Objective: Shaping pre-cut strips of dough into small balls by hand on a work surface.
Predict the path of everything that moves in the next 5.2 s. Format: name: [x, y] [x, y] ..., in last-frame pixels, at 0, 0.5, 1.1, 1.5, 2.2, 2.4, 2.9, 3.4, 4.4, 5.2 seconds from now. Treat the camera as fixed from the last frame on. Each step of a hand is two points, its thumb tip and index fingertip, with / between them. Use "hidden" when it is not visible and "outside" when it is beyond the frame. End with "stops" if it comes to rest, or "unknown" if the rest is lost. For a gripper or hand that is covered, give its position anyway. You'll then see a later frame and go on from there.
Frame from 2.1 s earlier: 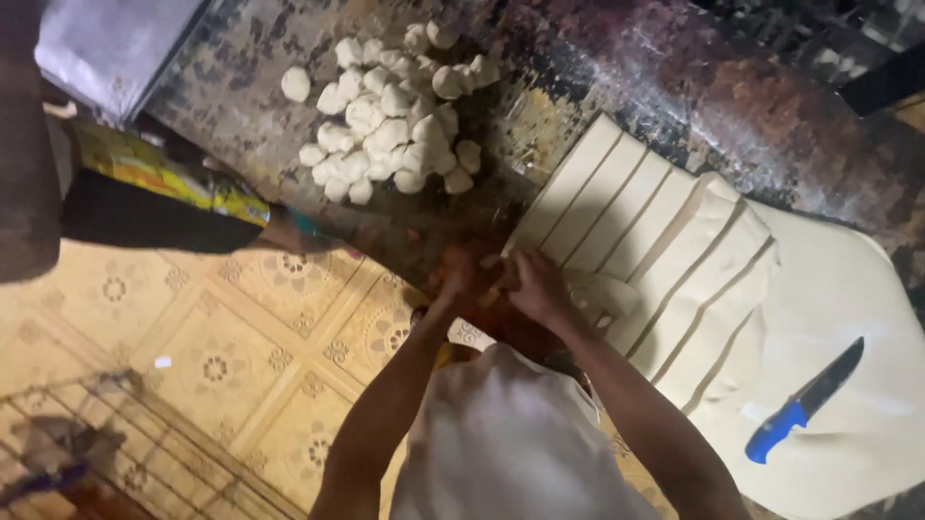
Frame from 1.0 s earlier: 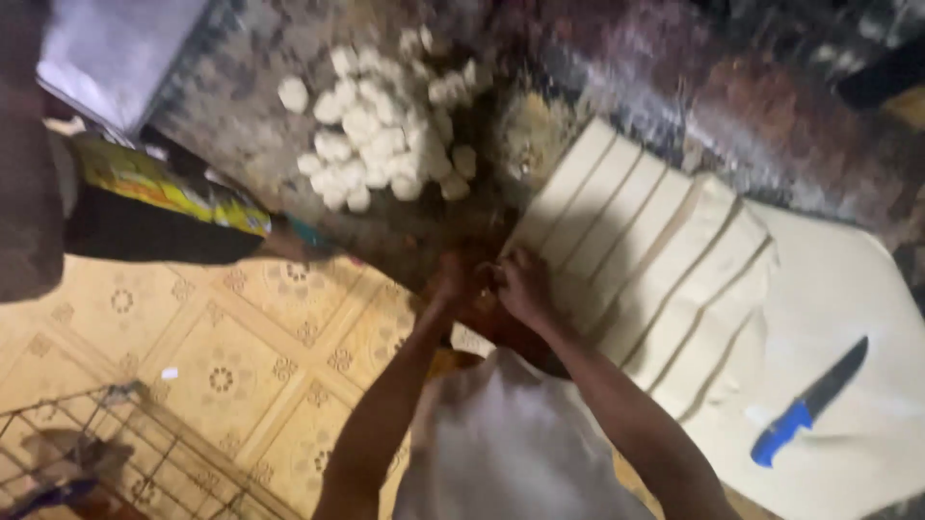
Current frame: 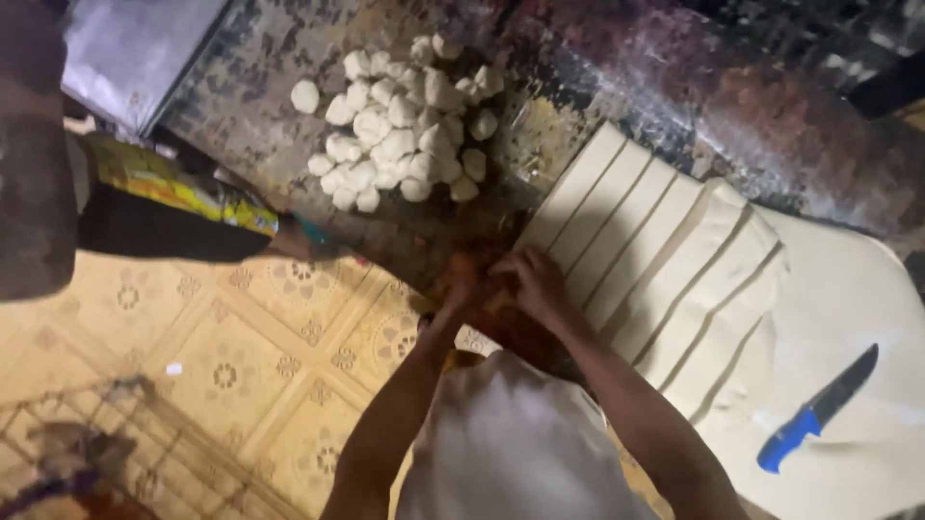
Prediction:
dough strip: [520, 277] [513, 269] [513, 271] [506, 268] [510, 271] [477, 312] [522, 273] [508, 261] hidden hidden
dough strip: [685, 274] [685, 274] [685, 274] [685, 274] [685, 274] [685, 274] [685, 274] [685, 274] [782, 265] [758, 267]
left hand: [497, 267]/[493, 255] [504, 244]/[497, 250] [480, 212]/[467, 185] [505, 256]/[497, 249] [507, 244]/[497, 252] [522, 225]/[498, 209] [517, 259]/[508, 256] [512, 251]/[505, 265] [629, 323]/[616, 318] [621, 250]/[628, 234]
right hand: [522, 279]/[507, 249] [511, 271]/[508, 269] [511, 253]/[513, 198] [516, 278]/[507, 246] [511, 286]/[519, 282] [477, 314]/[482, 321] [541, 300]/[521, 270] [524, 279]/[514, 265] [709, 310]/[720, 295] [727, 252]/[766, 227]

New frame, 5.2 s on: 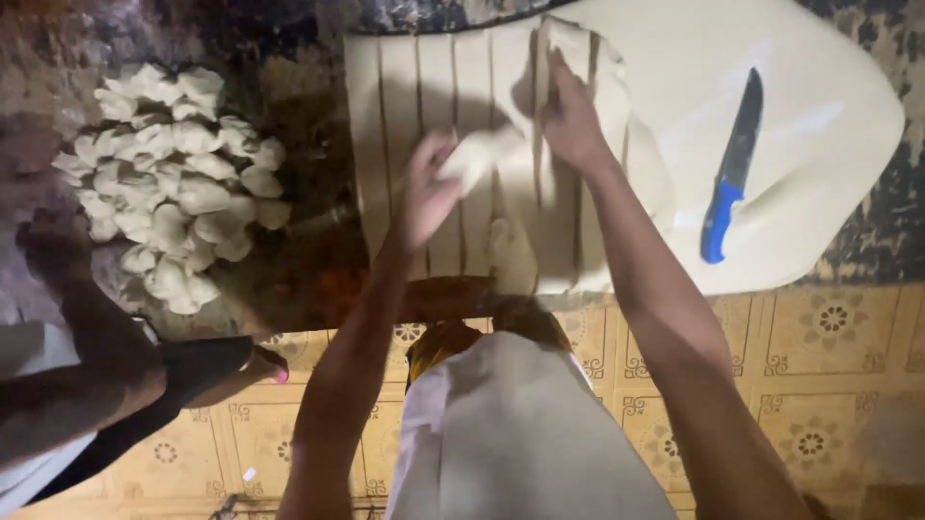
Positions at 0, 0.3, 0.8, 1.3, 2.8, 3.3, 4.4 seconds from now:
dough strip: [499, 159] [378, 268] [366, 290] [359, 250] [363, 283] [404, 244] [400, 280]
left hand: [444, 174]/[438, 154] [330, 287]/[296, 261] [366, 307]/[331, 289] [330, 315]/[296, 294] [325, 337]/[335, 335] [303, 337]/[247, 325] [341, 328]/[351, 331]
right hand: [526, 110]/[546, 52] [461, 263]/[499, 214] [456, 307]/[432, 278] [374, 288]/[350, 270] [373, 351]/[380, 334] [338, 298]/[330, 266] [379, 341]/[383, 325]

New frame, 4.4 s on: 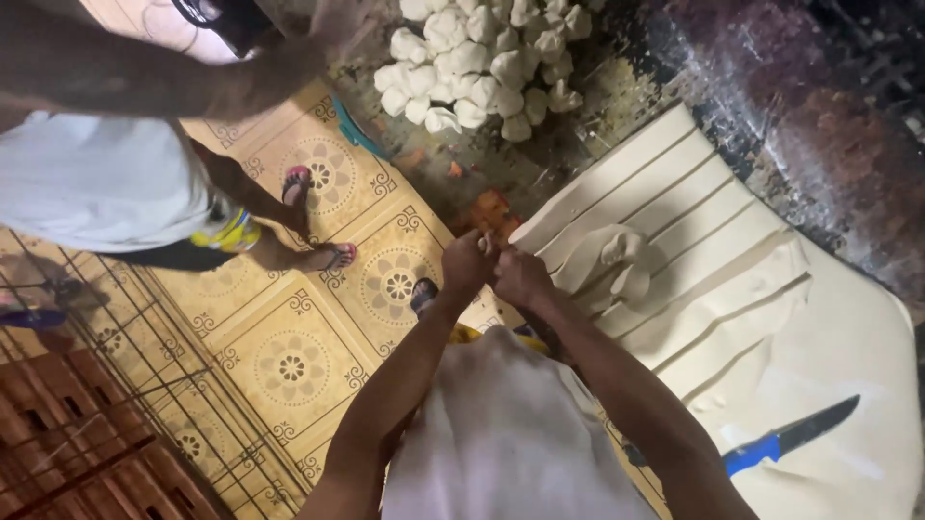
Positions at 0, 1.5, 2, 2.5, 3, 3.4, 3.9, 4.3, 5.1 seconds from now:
dough strip: [596, 254] [594, 264] [604, 251] [603, 254] [583, 278] [598, 284] stops
left hand: [488, 234]/[484, 244] [487, 197]/[477, 191] [518, 241]/[516, 243] [510, 201]/[502, 205] [505, 257]/[505, 244] [520, 258]/[520, 247] [524, 216]/[512, 215] [519, 268]/[525, 250] [548, 227]/[538, 235]
right hand: [493, 271]/[501, 265] [470, 290]/[477, 271] [509, 271]/[526, 250] [517, 283]/[514, 274] [501, 270]/[503, 253] [518, 285]/[526, 256] [507, 273]/[523, 270] [528, 275]/[524, 253] [555, 265]/[555, 267]

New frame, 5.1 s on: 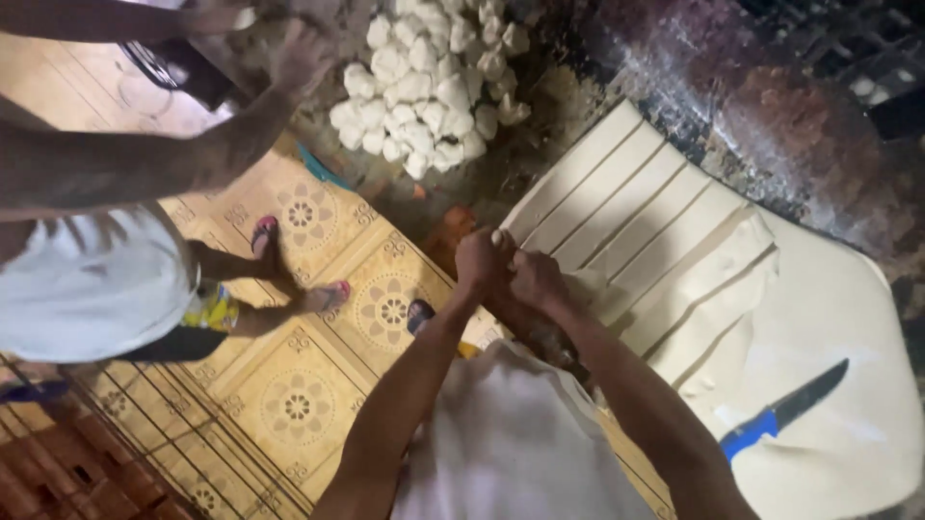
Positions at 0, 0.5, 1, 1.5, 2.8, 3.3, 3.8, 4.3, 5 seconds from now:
dough strip: [564, 283] [532, 282] [526, 277] [534, 282] [545, 271] [522, 259] [478, 302] [525, 275] [510, 253]
left hand: [505, 237]/[498, 247] [478, 243]/[471, 226] [493, 268]/[484, 257] [495, 251]/[491, 257] [509, 284]/[509, 241] [525, 247]/[522, 247] [513, 216]/[502, 206] [512, 266]/[513, 253] [511, 246]/[496, 246]
right hand: [517, 273]/[518, 275] [488, 253]/[483, 206] [505, 296]/[498, 259] [483, 287]/[488, 232] [504, 289]/[506, 259] [538, 287]/[526, 257] [503, 249]/[513, 247] [527, 289]/[528, 259] [516, 273]/[518, 267]

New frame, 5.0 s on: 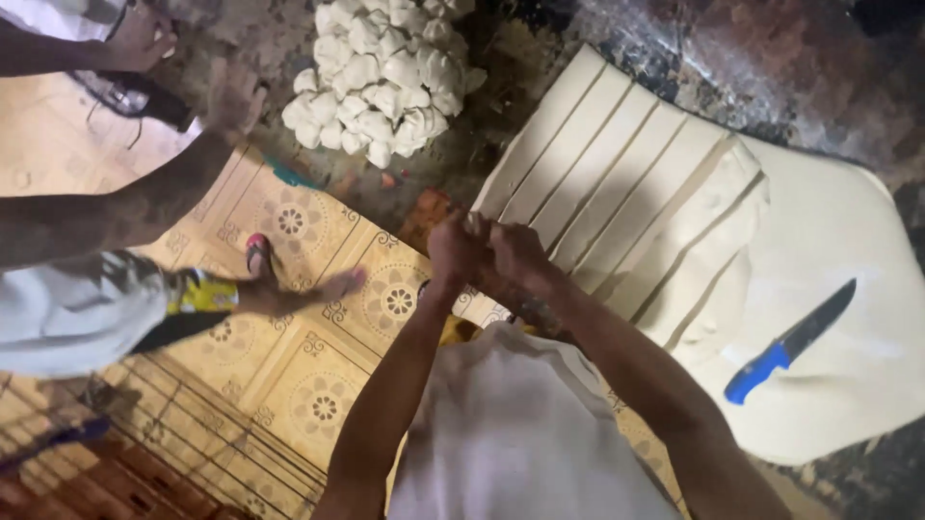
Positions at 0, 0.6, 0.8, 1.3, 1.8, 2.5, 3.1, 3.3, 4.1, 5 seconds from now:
dough strip: [682, 231] [682, 231] [682, 231] [697, 239] [551, 250] [519, 228] [503, 220] [510, 230] [528, 237] [551, 237]
left hand: [482, 221]/[468, 224] [493, 281]/[499, 267] [570, 294]/[565, 282] [728, 181]/[750, 149] [488, 213]/[474, 191] [467, 248]/[457, 211] [408, 187]/[377, 156] [423, 264]/[393, 217] [411, 221]/[413, 250] [460, 246]/[455, 230]
right hand: [490, 248]/[491, 241] [492, 252]/[493, 250] [636, 286]/[658, 260] [761, 206]/[795, 185] [619, 275]/[666, 256] [565, 249]/[565, 209] [421, 213]/[424, 174] [429, 259]/[422, 224] [407, 253]/[412, 231] [442, 268]/[434, 233]

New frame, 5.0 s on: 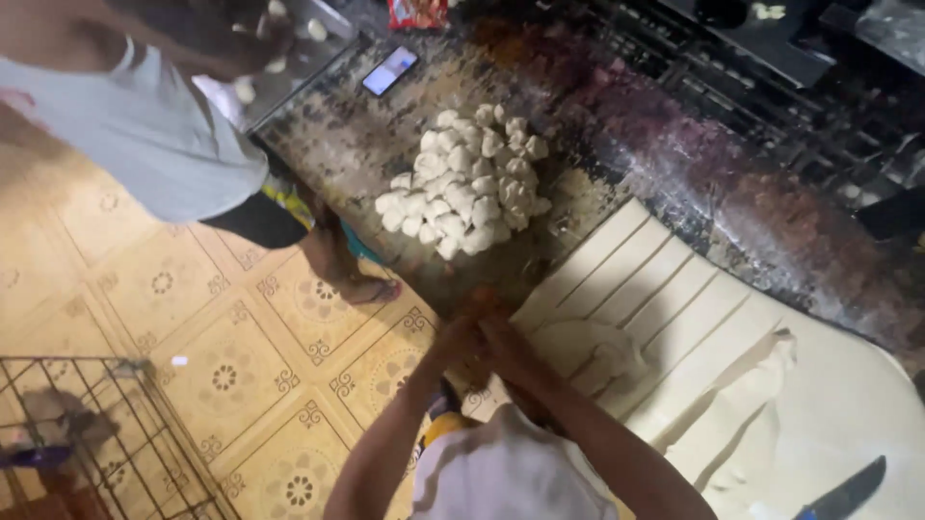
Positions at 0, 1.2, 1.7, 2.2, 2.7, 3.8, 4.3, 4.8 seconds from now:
dough strip: [581, 347] [582, 349] [582, 340] [588, 347] [587, 347] [599, 351] [584, 352] [561, 348]
left hand: [493, 338]/[490, 324] [495, 342]/[491, 328] [500, 308]/[494, 323] [502, 310]/[500, 288] [518, 315]/[506, 327] [537, 329]/[536, 324] [527, 286]/[519, 277] [532, 329]/[540, 327]
right hand: [480, 352]/[480, 320] [487, 352]/[488, 324] [495, 343]/[510, 346] [501, 341]/[502, 323] [519, 354]/[525, 348] [548, 344]/[551, 318] [525, 347]/[531, 347] [553, 363]/[549, 342]

